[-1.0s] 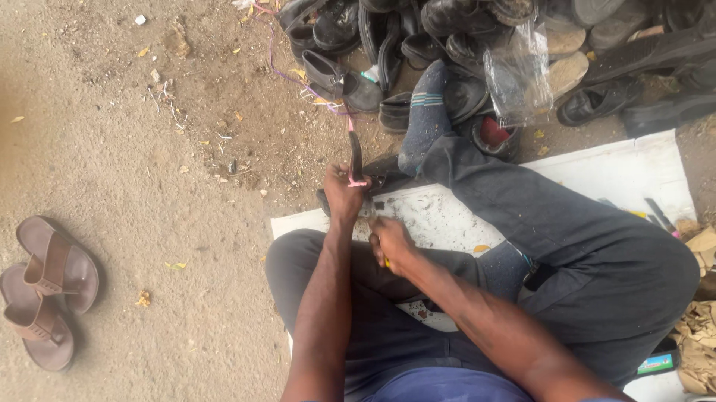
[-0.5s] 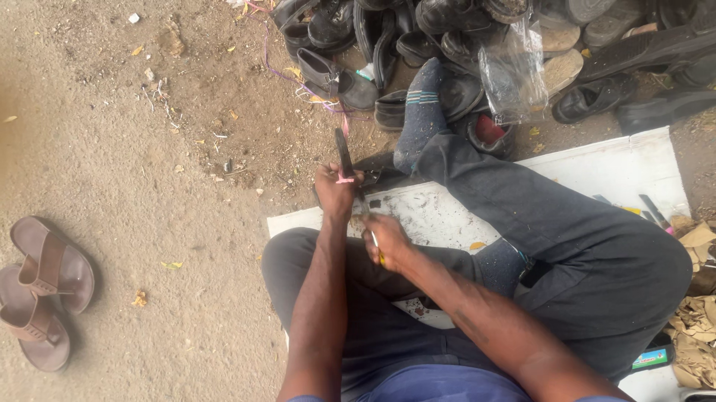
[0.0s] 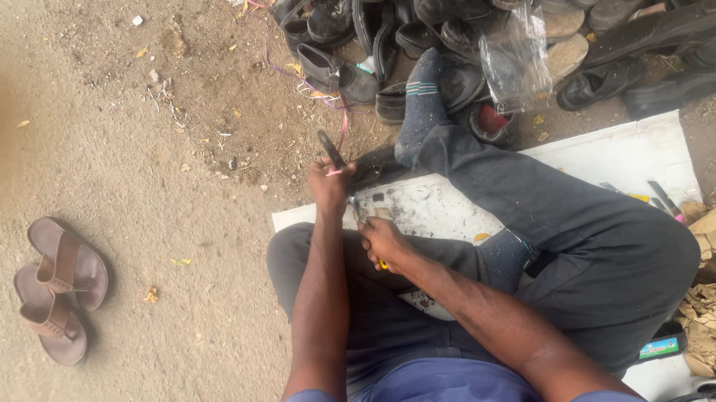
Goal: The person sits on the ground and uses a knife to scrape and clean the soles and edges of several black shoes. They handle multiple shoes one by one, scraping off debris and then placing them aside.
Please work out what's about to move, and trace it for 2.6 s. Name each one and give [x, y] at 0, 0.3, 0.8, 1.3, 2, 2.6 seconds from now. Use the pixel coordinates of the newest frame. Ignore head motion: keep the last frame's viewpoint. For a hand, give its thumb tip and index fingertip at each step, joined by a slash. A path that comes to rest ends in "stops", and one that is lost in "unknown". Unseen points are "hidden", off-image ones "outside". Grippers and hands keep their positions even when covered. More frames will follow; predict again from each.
yellow-handled knife: [365, 229] [402, 230] [422, 214] [413, 207] [414, 213] [416, 216]
pink string: [345, 121] [350, 135] [344, 118] [346, 122] [329, 126] [339, 123]
left hand: [353, 169]/[337, 161] [346, 188]/[347, 188] [384, 180]/[383, 179] [391, 181]/[388, 178] [329, 152]/[305, 153] [347, 153]/[350, 168]
right hand: [362, 229]/[361, 231] [399, 237]/[396, 238] [417, 214]/[412, 220] [411, 210]/[408, 216] [412, 218]/[409, 219] [415, 221]/[418, 220]

